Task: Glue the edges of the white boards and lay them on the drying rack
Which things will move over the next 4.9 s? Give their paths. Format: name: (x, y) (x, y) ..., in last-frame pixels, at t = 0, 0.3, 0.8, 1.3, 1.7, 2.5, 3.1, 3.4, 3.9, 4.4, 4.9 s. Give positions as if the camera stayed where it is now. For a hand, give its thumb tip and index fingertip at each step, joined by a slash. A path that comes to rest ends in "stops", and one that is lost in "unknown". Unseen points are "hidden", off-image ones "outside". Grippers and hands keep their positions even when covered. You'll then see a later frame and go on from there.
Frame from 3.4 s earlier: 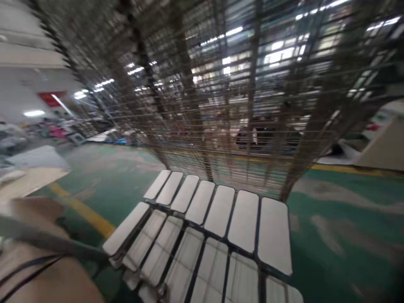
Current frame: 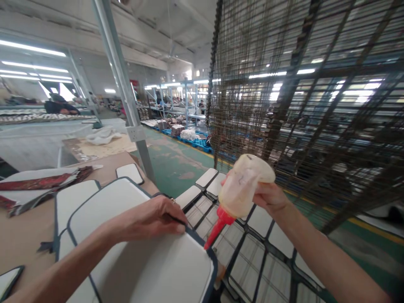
glue squeeze bottle with red nozzle: (240, 189) (219, 189) (210, 194) (214, 196) (216, 197) (219, 199) (219, 204) (223, 201) (220, 190) (209, 187) (200, 194)
white board with dark trim: (142, 248) (122, 253) (90, 265) (57, 281) (52, 295) (86, 282) (97, 274) (103, 263) (133, 239) (139, 245) (129, 251)
left hand: (188, 230)/(184, 241) (173, 233)/(172, 245) (151, 237)/(151, 248) (134, 226)/(129, 238) (129, 225)/(116, 240) (136, 212)/(124, 226) (132, 209)/(127, 220) (130, 206)/(122, 214) (134, 201)/(133, 208) (132, 208)/(136, 215) (129, 205)/(129, 213)
right hand: (254, 186)/(235, 170) (229, 185)/(215, 170) (216, 191)/(208, 174) (222, 197)/(221, 176) (225, 196)/(230, 185) (227, 198)/(227, 174) (224, 201)/(222, 177) (227, 201)/(226, 179) (226, 190)/(233, 178) (213, 185)/(218, 175) (205, 192)/(209, 179)

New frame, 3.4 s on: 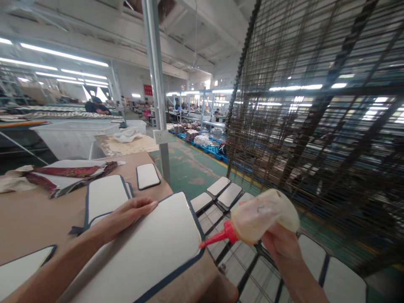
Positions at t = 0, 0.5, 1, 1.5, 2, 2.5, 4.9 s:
glue squeeze bottle with red nozzle: (259, 218) (254, 206) (240, 200) (233, 207) (227, 217) (228, 227) (212, 211)
white board with dark trim: (136, 259) (161, 240) (165, 247) (156, 252) (155, 251) (156, 240) (187, 194)
left hand: (160, 207)/(152, 214) (164, 203)/(161, 209) (161, 210)/(162, 217) (159, 206)/(156, 213) (158, 197)/(157, 202) (155, 189)/(159, 189) (181, 200)/(188, 199)
right hand: (266, 219)/(261, 195) (263, 207)/(269, 195) (247, 199)/(250, 188) (240, 206)/(242, 192) (236, 217)/(238, 203) (237, 226)/(238, 212) (220, 209)/(215, 206)

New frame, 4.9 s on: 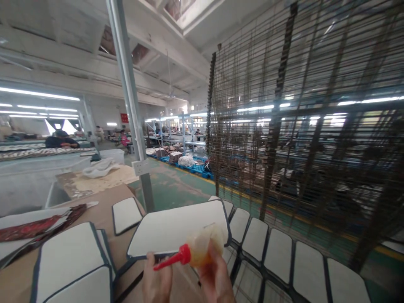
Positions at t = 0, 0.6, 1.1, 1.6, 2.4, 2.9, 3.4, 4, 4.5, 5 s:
glue squeeze bottle with red nozzle: (203, 246) (210, 258) (255, 250) (252, 209) (263, 231) (268, 240) (269, 239) (258, 232) (241, 233) (223, 244)
white board with dark trim: (175, 229) (169, 248) (159, 269) outside outside outside outside (154, 281) (155, 285) (146, 294)
left hand: (169, 238)/(177, 235) (168, 233)/(166, 216) (160, 230)/(167, 222) (152, 253)/(164, 240) (145, 254)/(154, 244) (137, 258)/(151, 250) (133, 254)/(146, 242) (143, 256)/(152, 243) (145, 256)/(149, 244) (137, 250)/(141, 239)
right hand: (211, 241)/(206, 238) (223, 250)/(213, 241) (266, 247)/(256, 237) (261, 210)/(260, 196) (272, 232)/(259, 203) (277, 241)/(261, 210) (278, 242)/(275, 211) (265, 233)/(272, 217) (246, 234)/(251, 215) (228, 242)/(232, 224)

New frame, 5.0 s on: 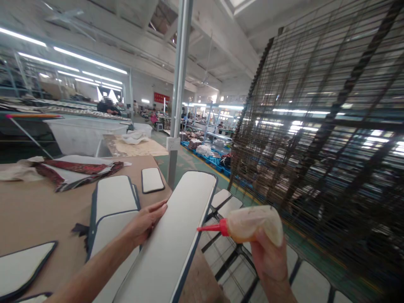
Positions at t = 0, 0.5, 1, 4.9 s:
glue squeeze bottle with red nozzle: (250, 225) (242, 233) (233, 258) (334, 258)
white board with dark trim: (172, 240) (170, 235) (172, 215) (221, 193)
left hand: (169, 206)/(171, 200) (168, 199)/(170, 194) (170, 188)/(167, 185) (214, 185)/(213, 180)
right hand: (257, 225)/(262, 212) (249, 233)/(252, 216) (245, 253)/(247, 233) (336, 258)/(342, 263)

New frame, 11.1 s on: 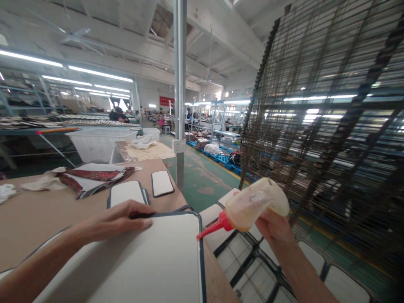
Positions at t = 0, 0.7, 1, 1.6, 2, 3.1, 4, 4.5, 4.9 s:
glue squeeze bottle with red nozzle: (252, 205) (248, 211) (250, 213) (252, 211) (245, 203) (225, 208) (225, 223) (226, 228) (227, 230)
white board with dark trim: (129, 269) (123, 262) (123, 258) (140, 243) (156, 237) (150, 250) (148, 246) (150, 237) (149, 229)
left hand: (154, 221)/(160, 226) (150, 213)/(158, 218) (149, 216)/(158, 217) (151, 208)/(155, 208) (156, 210)/(155, 217) (154, 210)/(152, 218) (157, 198)/(156, 205) (153, 195)/(156, 198) (149, 192)/(150, 195)
right hand: (256, 204)/(255, 184) (253, 211)/(254, 191) (256, 211)/(253, 191) (258, 213)/(268, 194) (250, 204)/(259, 190) (231, 208)/(234, 195) (231, 221)/(230, 207) (232, 226)/(231, 207) (233, 229)/(234, 209)

